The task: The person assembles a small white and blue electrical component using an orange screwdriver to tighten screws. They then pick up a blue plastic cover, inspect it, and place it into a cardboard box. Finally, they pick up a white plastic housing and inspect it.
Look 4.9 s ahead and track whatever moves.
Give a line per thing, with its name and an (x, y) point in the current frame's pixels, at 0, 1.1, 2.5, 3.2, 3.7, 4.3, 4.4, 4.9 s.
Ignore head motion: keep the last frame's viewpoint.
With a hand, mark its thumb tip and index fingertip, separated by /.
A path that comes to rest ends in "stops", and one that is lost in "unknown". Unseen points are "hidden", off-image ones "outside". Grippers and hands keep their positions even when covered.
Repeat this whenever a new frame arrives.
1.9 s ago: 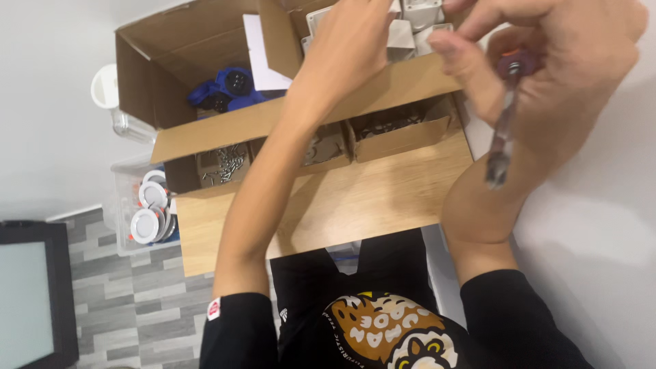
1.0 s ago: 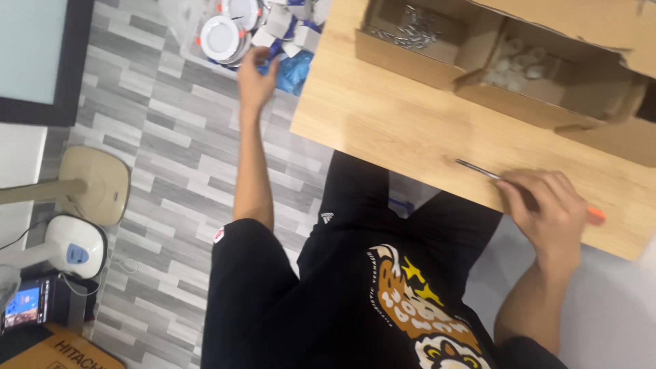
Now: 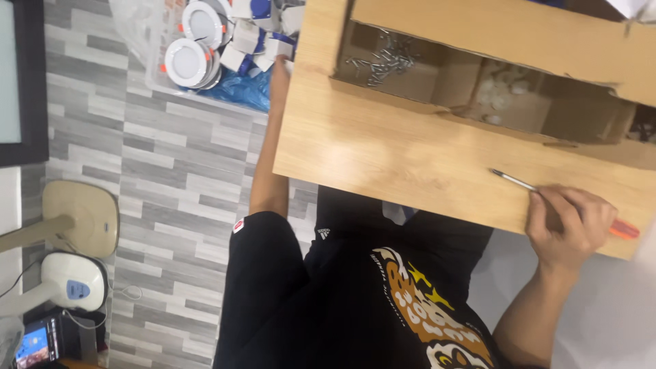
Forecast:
orange-handled screwdriver: (564, 201) (506, 156) stops
white and blue electrical component: hidden (384, 180) (408, 179) (410, 176) (410, 178) (415, 181) stops
left hand: (305, 71)/(289, 58) (398, 202)/(380, 157) (422, 188)/(430, 174) (432, 188)/(437, 168) (420, 186)/(429, 174) (420, 185)/(436, 179) (416, 180)/(436, 177) (421, 188)/(437, 179)
right hand: (543, 185)/(542, 193) (416, 201)/(431, 168) (411, 195)/(421, 165) (415, 191)/(428, 158) (410, 188)/(426, 155) stops

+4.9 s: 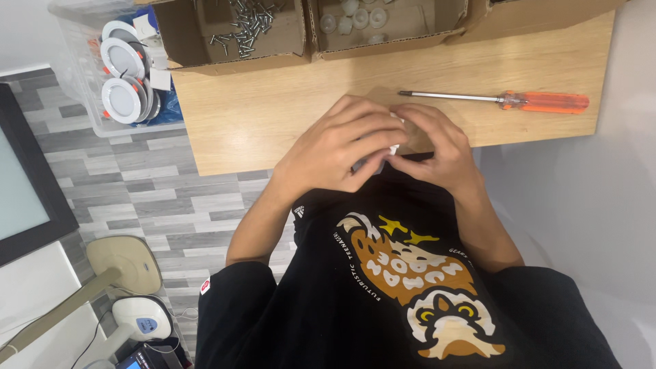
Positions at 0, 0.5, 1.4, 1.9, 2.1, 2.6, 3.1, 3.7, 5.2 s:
white and blue electrical component: (390, 145) (389, 144) (381, 138) (376, 133) (376, 134) (376, 133) (375, 133) stops
white plastic threaded plug: hidden hidden (383, 127) (337, 122) (341, 117) (349, 118) (351, 46) hidden hidden
left hand: (393, 151)/(411, 139) (391, 145)/(410, 136) (390, 139)/(383, 137) (315, 106)/(357, 111) (323, 108)/(356, 101) (354, 122)/(348, 106) (366, 68)/(356, 55) (454, 273)/(459, 264) (468, 312)/(453, 322)

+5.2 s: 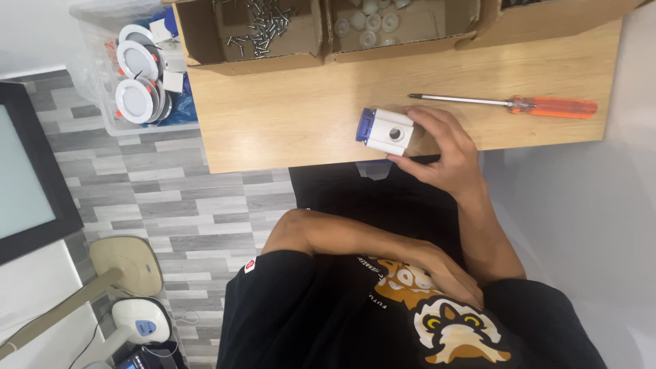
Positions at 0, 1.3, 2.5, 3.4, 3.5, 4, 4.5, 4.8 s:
orange-handled screwdriver: (503, 103) (503, 103) (517, 127) (482, 159) stops
white and blue electrical component: (385, 131) (385, 130) (373, 126) (369, 121) stops
left hand: (477, 316)/(461, 327) (483, 312)/(484, 319) (356, 154)/(382, 126) (384, 141)/(381, 110) stops
right hand: (388, 154)/(412, 113) (387, 160)/(413, 112) (572, 156)/(581, 141) (541, 172)/(540, 160) (536, 169)/(537, 157) (540, 164)/(533, 156) (540, 158)/(530, 153) (539, 163)/(515, 161)

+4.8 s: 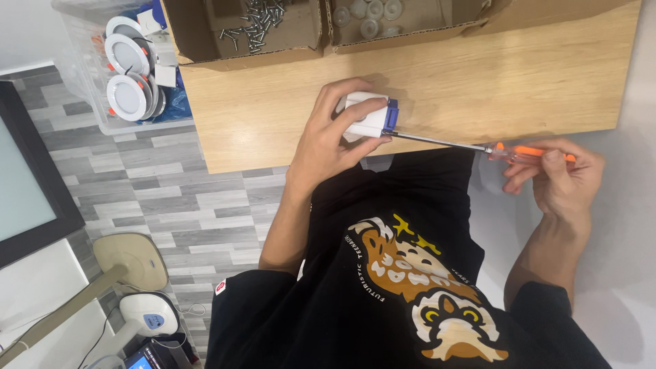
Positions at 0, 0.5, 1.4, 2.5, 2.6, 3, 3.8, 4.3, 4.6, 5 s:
right hand: (548, 152)/(522, 150) (528, 152)/(513, 176) (527, 155)/(523, 146) (540, 144)/(525, 136) (536, 146)/(521, 142) (517, 163)/(541, 142) (531, 161)/(533, 135) (525, 160)/(540, 148) (539, 143)/(526, 144) (519, 165)/(540, 151)

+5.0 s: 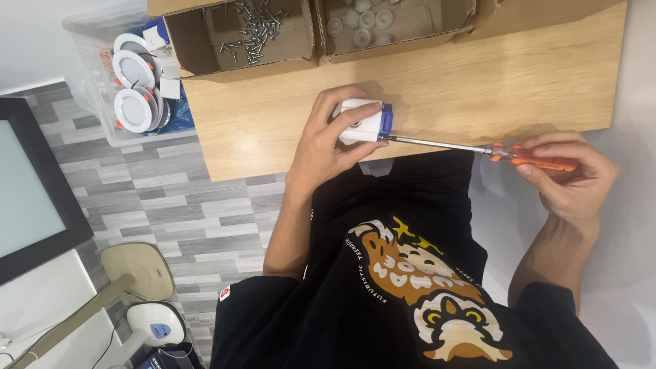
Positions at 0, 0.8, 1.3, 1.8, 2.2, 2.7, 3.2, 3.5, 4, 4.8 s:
orange-handled screwdriver: (485, 151) (482, 152) (483, 153) (482, 154) (481, 153) (485, 152) (490, 153) (496, 152) (506, 142) (500, 149)
small metal screw: (385, 137) (385, 139) (385, 139) (385, 140) (384, 139) (384, 139) (389, 146) (318, 82) hidden hidden
left hand: (387, 141)/(378, 107) (386, 143)/(378, 108) (386, 143)/(377, 106) (387, 144)/(378, 107) (386, 143)/(378, 107) (389, 147)/(378, 106) (385, 145)/(386, 142) (316, 86)/(311, 83) (338, 111)/(332, 107) (394, 137)/(379, 108)
right hand: (514, 166)/(534, 152) (514, 168)/(531, 146) (517, 169)/(532, 159) (521, 163)/(526, 154) (526, 158)/(523, 147) (525, 166)/(538, 159) (537, 169)/(551, 162) (542, 169)/(557, 162) (552, 168)/(571, 155) (576, 154)/(572, 143)

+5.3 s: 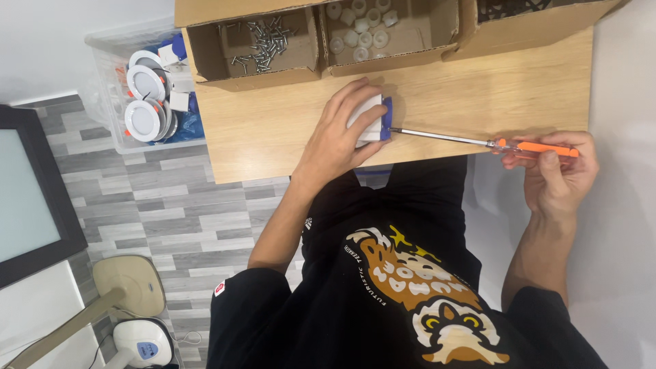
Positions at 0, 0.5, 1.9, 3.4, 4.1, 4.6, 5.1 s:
right hand: (547, 149)/(547, 143) (540, 148)/(541, 140) (515, 157)/(519, 142) (510, 158)/(525, 148) (509, 159)/(525, 138) (509, 161)/(523, 147) (516, 155)/(523, 142)

